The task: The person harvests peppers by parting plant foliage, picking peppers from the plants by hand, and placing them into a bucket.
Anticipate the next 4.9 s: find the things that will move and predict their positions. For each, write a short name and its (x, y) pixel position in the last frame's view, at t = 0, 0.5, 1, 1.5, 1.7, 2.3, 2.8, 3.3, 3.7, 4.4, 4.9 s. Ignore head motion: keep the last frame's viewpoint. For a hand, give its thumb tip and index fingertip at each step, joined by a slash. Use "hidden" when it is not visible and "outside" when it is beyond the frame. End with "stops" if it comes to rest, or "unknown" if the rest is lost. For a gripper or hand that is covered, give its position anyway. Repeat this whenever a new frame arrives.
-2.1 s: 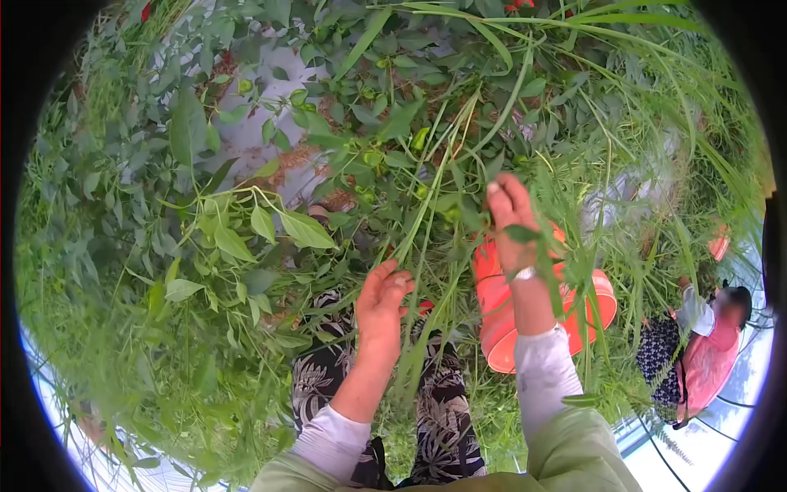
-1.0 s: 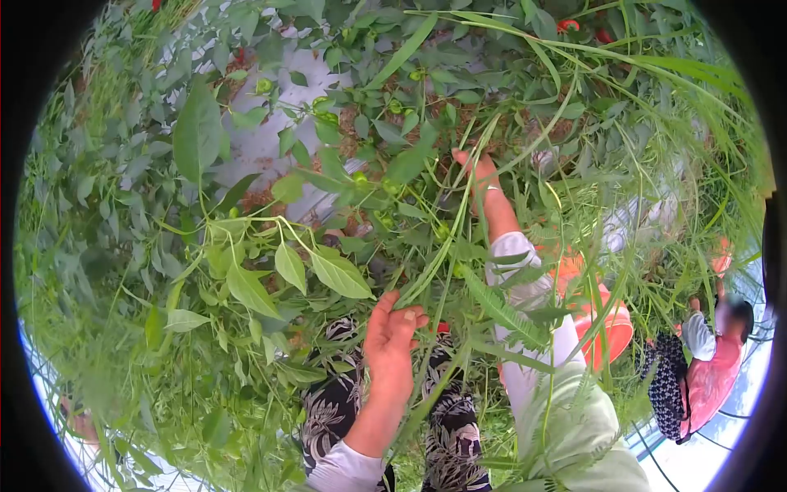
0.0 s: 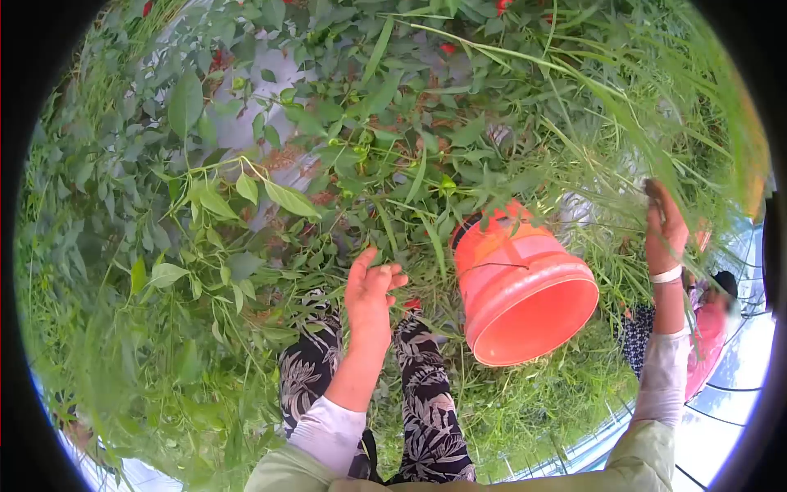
leafy pepper plant: (387, 178) (380, 182) (378, 169) (331, 202) (359, 206) (375, 205) (355, 209) (250, 163) (237, 176) (229, 194) (231, 194)
left hand: (385, 268)/(374, 252) (366, 268)/(365, 258) (351, 259)/(350, 252) (322, 239)/(337, 229) (328, 234)/(354, 221) (325, 208)/(348, 188) (275, 192)/(293, 175) (258, 186)/(271, 172) (241, 217)/(250, 208) (223, 233)/(237, 223) (228, 235)/(239, 227)
right hand: (654, 209)/(650, 182) (380, 223)/(387, 210) (385, 209)/(392, 202) (326, 224)/(341, 209) (348, 250)/(356, 222) (321, 260)/(333, 233) (405, 260)/(411, 218) (270, 218)/(270, 162) (246, 269)/(246, 202) (374, 261)/(367, 253) (340, 274)/(329, 252)

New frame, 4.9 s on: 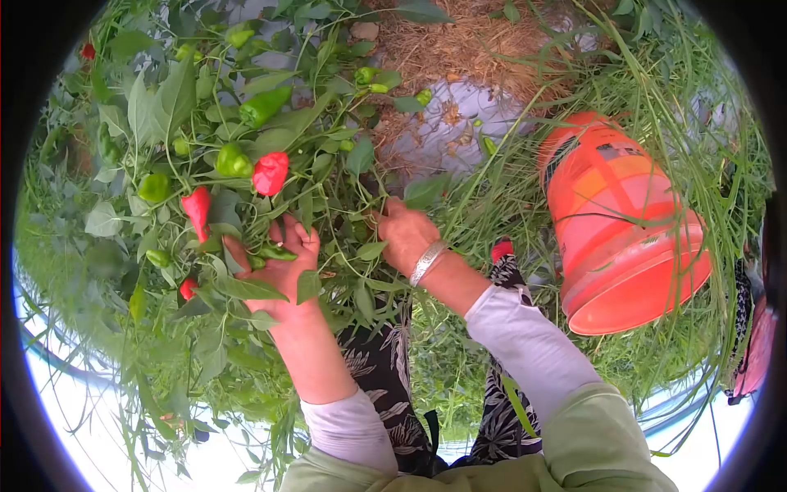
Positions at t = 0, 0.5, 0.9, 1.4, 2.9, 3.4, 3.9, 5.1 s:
pair of slim green peppers: hidden hidden hidden hidden hidden hidden (386, 113) (345, 71)
left hand: (220, 240)/(240, 221) (229, 244)/(252, 220) (237, 244)/(260, 217) (229, 244)/(252, 218) (245, 252)/(270, 229) (248, 255)/(268, 235) (247, 250)/(273, 232) (247, 252)/(275, 232)
right hand: (391, 239)/(373, 214) (414, 260)/(407, 235) (413, 301)/(420, 283) (477, 232)/(471, 223) (430, 219)/(425, 210) (383, 90)/(367, 79) (381, 136)/(383, 131) (342, 54)/(339, 32)

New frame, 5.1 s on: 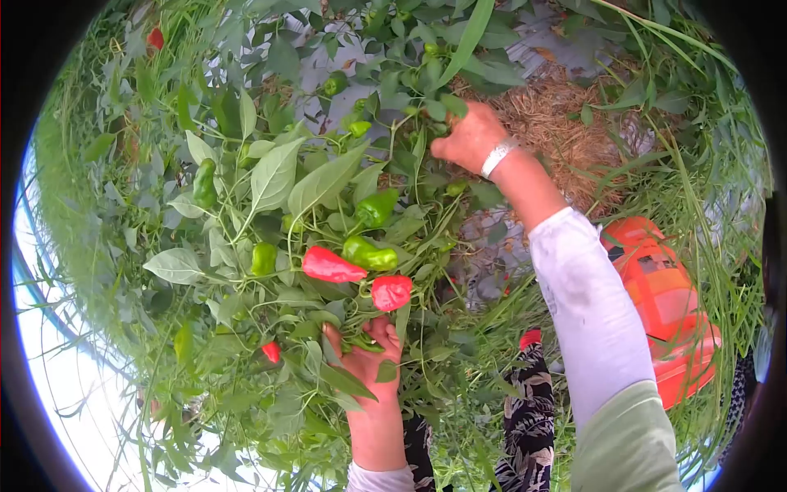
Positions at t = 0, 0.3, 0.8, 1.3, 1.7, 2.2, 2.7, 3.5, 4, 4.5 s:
leafy pepper plant: (314, 240) (317, 238) (319, 244) (320, 250) (327, 245) (349, 262) (374, 254) (354, 240) (356, 246) (398, 264)
pair of slim green peppers: (436, 159) (427, 146) (511, 272) (656, 447) hidden hidden hidden hidden hidden hidden
long red pepper: (330, 266) (330, 266) (330, 266) (330, 266) (330, 266) (411, 247) (469, 308) (608, 478) hidden hidden
left hand: (317, 325)/(347, 311) (315, 327)/(349, 310) (326, 323)/(352, 309) (337, 318)/(358, 301) (354, 320)/(368, 303) (389, 336)/(393, 314) (391, 330)/(403, 308) (370, 327)/(380, 301) (377, 325)/(390, 304) (383, 336)/(400, 303)
right hand: (439, 144)/(438, 116) (434, 167)/(439, 143) (490, 249)/(481, 233) (650, 453)/(650, 439) outside/(547, 489) (405, 273)/(442, 237) (473, 303)/(456, 251) (602, 482)/(600, 457) (562, 428)/(581, 382) (543, 335)/(539, 327)

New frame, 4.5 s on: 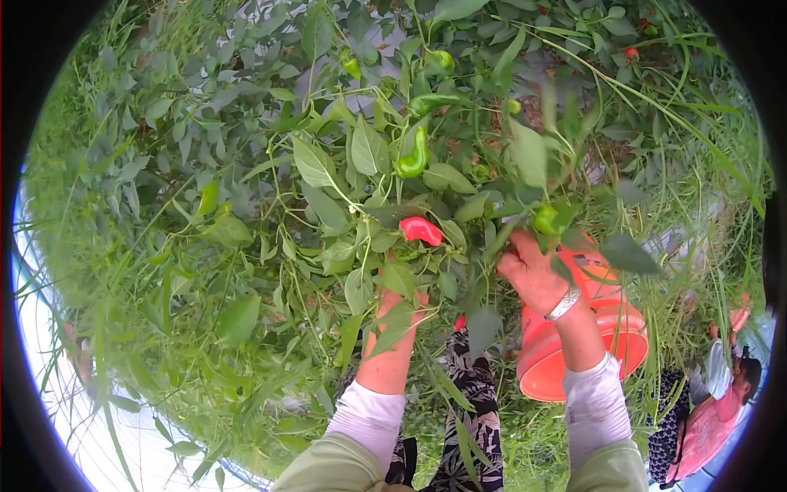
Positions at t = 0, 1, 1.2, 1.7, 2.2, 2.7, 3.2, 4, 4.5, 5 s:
leafy pepper plant: (400, 197) (430, 173) (441, 170) (446, 180) (474, 206) (481, 211) (489, 218) (478, 214) (483, 234) (504, 248)
handful of green peppers: hidden hidden (421, 239) (434, 256) (460, 292) (484, 327) (488, 388) hidden hidden hidden
left hand: (374, 253)/(391, 231) (413, 235)/(422, 216) (382, 223)/(414, 208) (400, 225)/(427, 211) (451, 278)/(454, 256) (446, 268)/(449, 266) (433, 248)/(439, 239) (418, 246)/(435, 238) (471, 282)/(478, 270) (490, 294)/(492, 289)
right hand: (504, 266)/(502, 261) (488, 246)/(482, 215) (525, 230)/(525, 202) (441, 272)/(460, 230) (448, 305)/(450, 273) (478, 295)/(466, 282) (508, 381)/(476, 368) (498, 335)/(505, 309) (505, 282)/(512, 261) (520, 371)/(507, 356)

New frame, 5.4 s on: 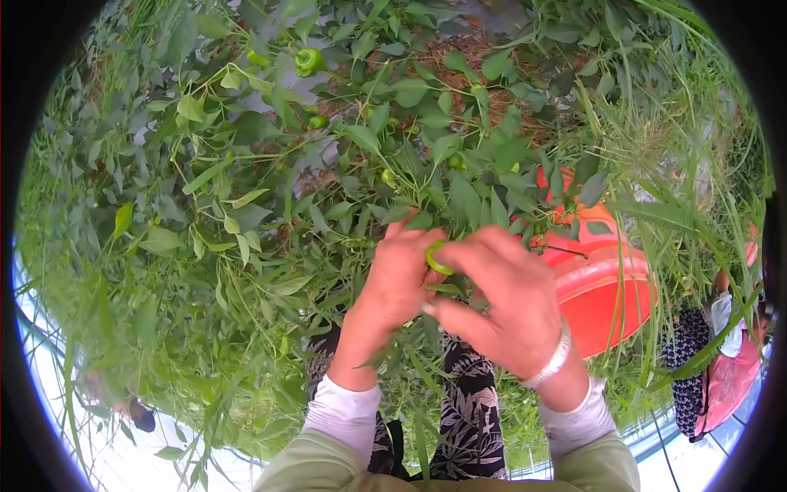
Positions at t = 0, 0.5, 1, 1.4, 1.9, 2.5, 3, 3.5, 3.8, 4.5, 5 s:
leafy pepper plant: (443, 191) (435, 197) (429, 199) (431, 202) (404, 204) (409, 212) (417, 206) (439, 229) (405, 236) (354, 231) (417, 265)
wrinkled light green pepper: (439, 257) (476, 297) hidden hidden hidden hidden hidden hidden hidden hidden hidden
small green peppers: hidden hidden hidden hidden hidden (454, 210) (471, 222) (396, 318) (433, 398) hidden hidden
dark green pepper: hidden hidden hidden hidden hidden hidden hidden hidden hidden (358, 196) (450, 283)
left hand: (442, 272)/(446, 251) (426, 278)/(434, 261) (440, 285)/(438, 261) (442, 288)/(450, 264) (421, 254)/(418, 250) (358, 217)/(375, 221) (395, 242)/(390, 210) (415, 246)/(417, 226) (367, 241)/(385, 222) (360, 224)/(382, 208) (399, 239)/(407, 223)
right hand: (460, 303)/(459, 272) (463, 308)/(466, 296) (461, 259)/(452, 241) (489, 248)/(481, 223) (413, 258)/(402, 243) (464, 240)/(471, 215) (465, 229)/(469, 220) (402, 318)/(395, 303) (429, 406)/(427, 392) (424, 232)/(418, 206) (439, 299)/(449, 268)

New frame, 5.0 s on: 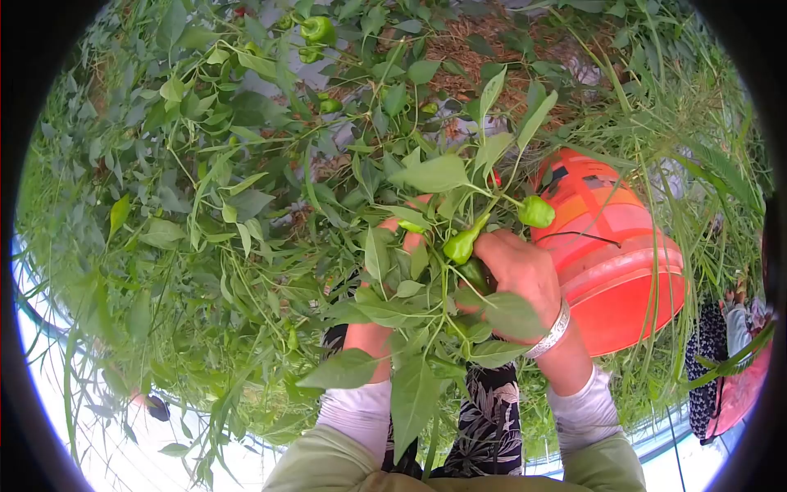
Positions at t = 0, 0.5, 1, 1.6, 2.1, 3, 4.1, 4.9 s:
leafy pepper plant: (437, 252) (412, 223) (433, 251) (424, 221) (416, 219) (397, 215) (385, 180) (401, 173)
dark green pepper: (473, 273) (580, 259) hidden hidden hidden hidden hidden hidden
bunch of pointed green peppers: (464, 242) (464, 242) (508, 270) (556, 301) (508, 323) (509, 327) hidden hidden
small green pepper: hidden hidden hidden hidden hidden (409, 241) (409, 241) (492, 359)
left hand: (417, 223)/(425, 206) (407, 196)/(412, 184) (413, 222)/(414, 206) (386, 210)/(389, 195) (376, 216)/(395, 201) (376, 204)/(396, 210) (375, 210)/(398, 214) (453, 270)/(459, 236)
right hand: (461, 291)/(473, 256) (564, 268)/(570, 242) (465, 261)/(476, 226) (563, 287)/(558, 271) (507, 309)/(504, 270) (506, 331)/(510, 301) (480, 301)/(485, 258) (482, 352)/(474, 341)

